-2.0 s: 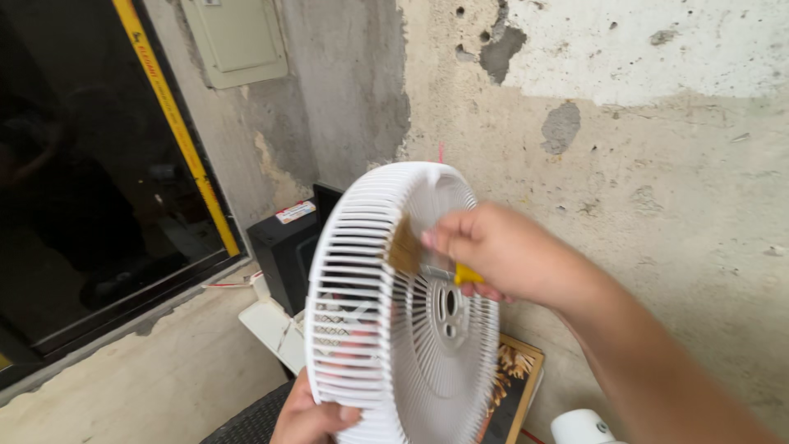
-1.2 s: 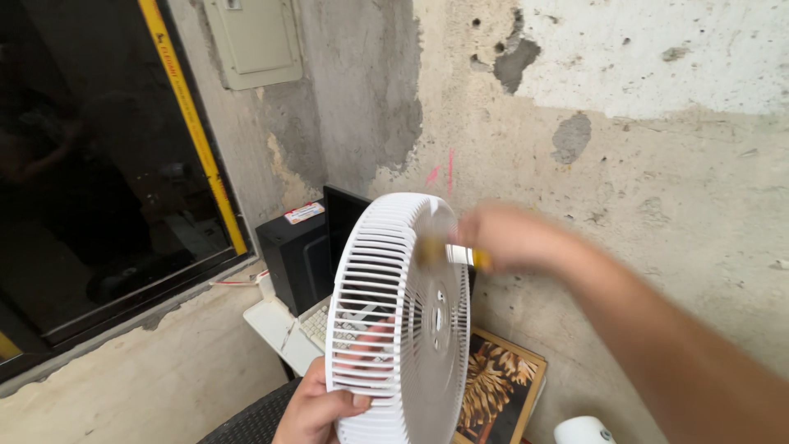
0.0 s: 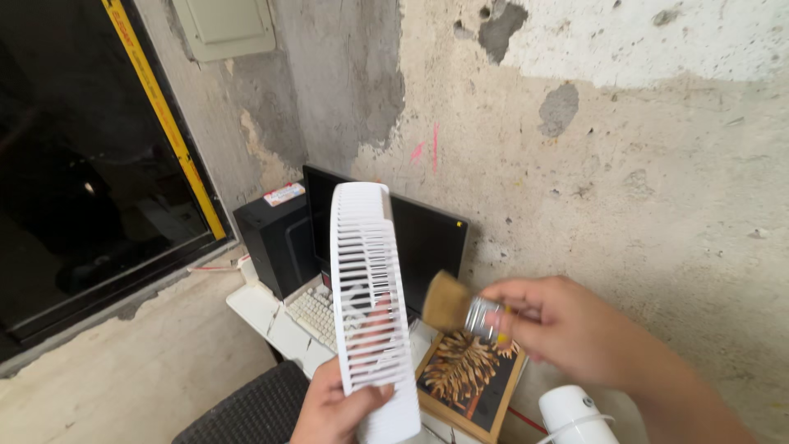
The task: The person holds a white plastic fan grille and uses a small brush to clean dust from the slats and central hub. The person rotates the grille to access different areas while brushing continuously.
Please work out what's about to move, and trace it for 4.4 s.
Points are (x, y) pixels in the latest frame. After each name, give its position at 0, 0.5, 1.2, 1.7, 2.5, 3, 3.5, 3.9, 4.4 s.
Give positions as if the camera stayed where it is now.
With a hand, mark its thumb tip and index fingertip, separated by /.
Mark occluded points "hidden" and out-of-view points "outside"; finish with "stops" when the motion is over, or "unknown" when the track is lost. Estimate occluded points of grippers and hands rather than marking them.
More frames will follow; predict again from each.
white plastic fan grille: (374, 311) (369, 314) (400, 346) (437, 327) (285, 311) (263, 299) (228, 310) (202, 267) (187, 201)
small yellow-handled brush: (478, 317) (424, 341) (602, 408) (580, 376) (473, 318) (199, 350) (199, 269) (234, 267) (194, 308)
left hand: (384, 392)/(394, 351) (379, 367)/(385, 338) (427, 438)/(437, 401) outside (188, 364)/(160, 305) (139, 335)/(141, 293) (118, 337)/(107, 293) (70, 302)/(59, 261) (54, 227)/(39, 189)
right hand: (477, 325)/(460, 321) (449, 345)/(450, 340) (560, 402)/(560, 395) (546, 372)/(534, 348) (461, 339)/(464, 297) (218, 367)/(219, 339) (224, 262)/(225, 267) (242, 270)/(270, 271) (235, 304)/(223, 297)

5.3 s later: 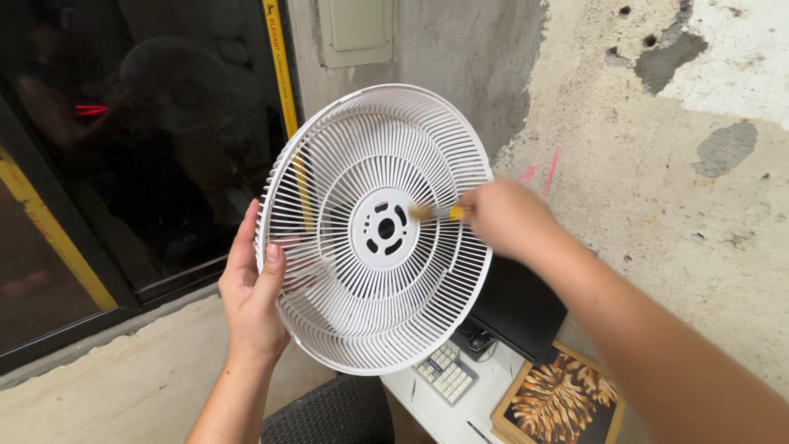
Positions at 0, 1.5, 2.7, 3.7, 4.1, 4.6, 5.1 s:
white plastic fan grille: (376, 229) (396, 254) (392, 272) (403, 281) (403, 275) (389, 279) (360, 267)
small yellow-handled brush: (441, 212) (391, 222) (396, 367) (407, 305) (410, 307) (440, 290) (433, 356)
left hand: (275, 243)/(258, 204) (350, 278)/(309, 227) (338, 290)/(304, 249) (333, 311)/(299, 261) (331, 305)/(296, 258) (279, 302)/(269, 255) (236, 291)/(238, 250)
right hand: (465, 218)/(460, 210) (401, 218)/(393, 225) (418, 377)/(400, 369) (436, 316)/(426, 311) (434, 337)/(427, 334) (464, 299)/(454, 292) (461, 368)/(449, 362)

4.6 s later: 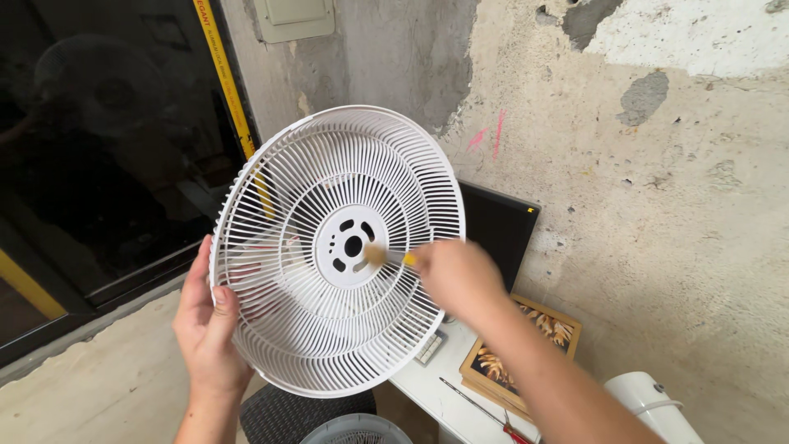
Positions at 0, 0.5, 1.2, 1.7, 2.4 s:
white plastic fan grille: (340, 250) (312, 242) (343, 256) (358, 303) (341, 355)
small yellow-handled brush: (396, 258) (397, 322) (382, 320) (438, 290) (513, 347)
left hand: (226, 282)/(215, 239) (181, 277)/(181, 237) (240, 282)/(233, 252) (281, 332)/(276, 317) (270, 404)/(258, 390)
right hand: (418, 263)/(410, 259) (422, 329)/(412, 326) (409, 329)/(394, 319) (458, 310)/(454, 293) (507, 361)/(516, 351)

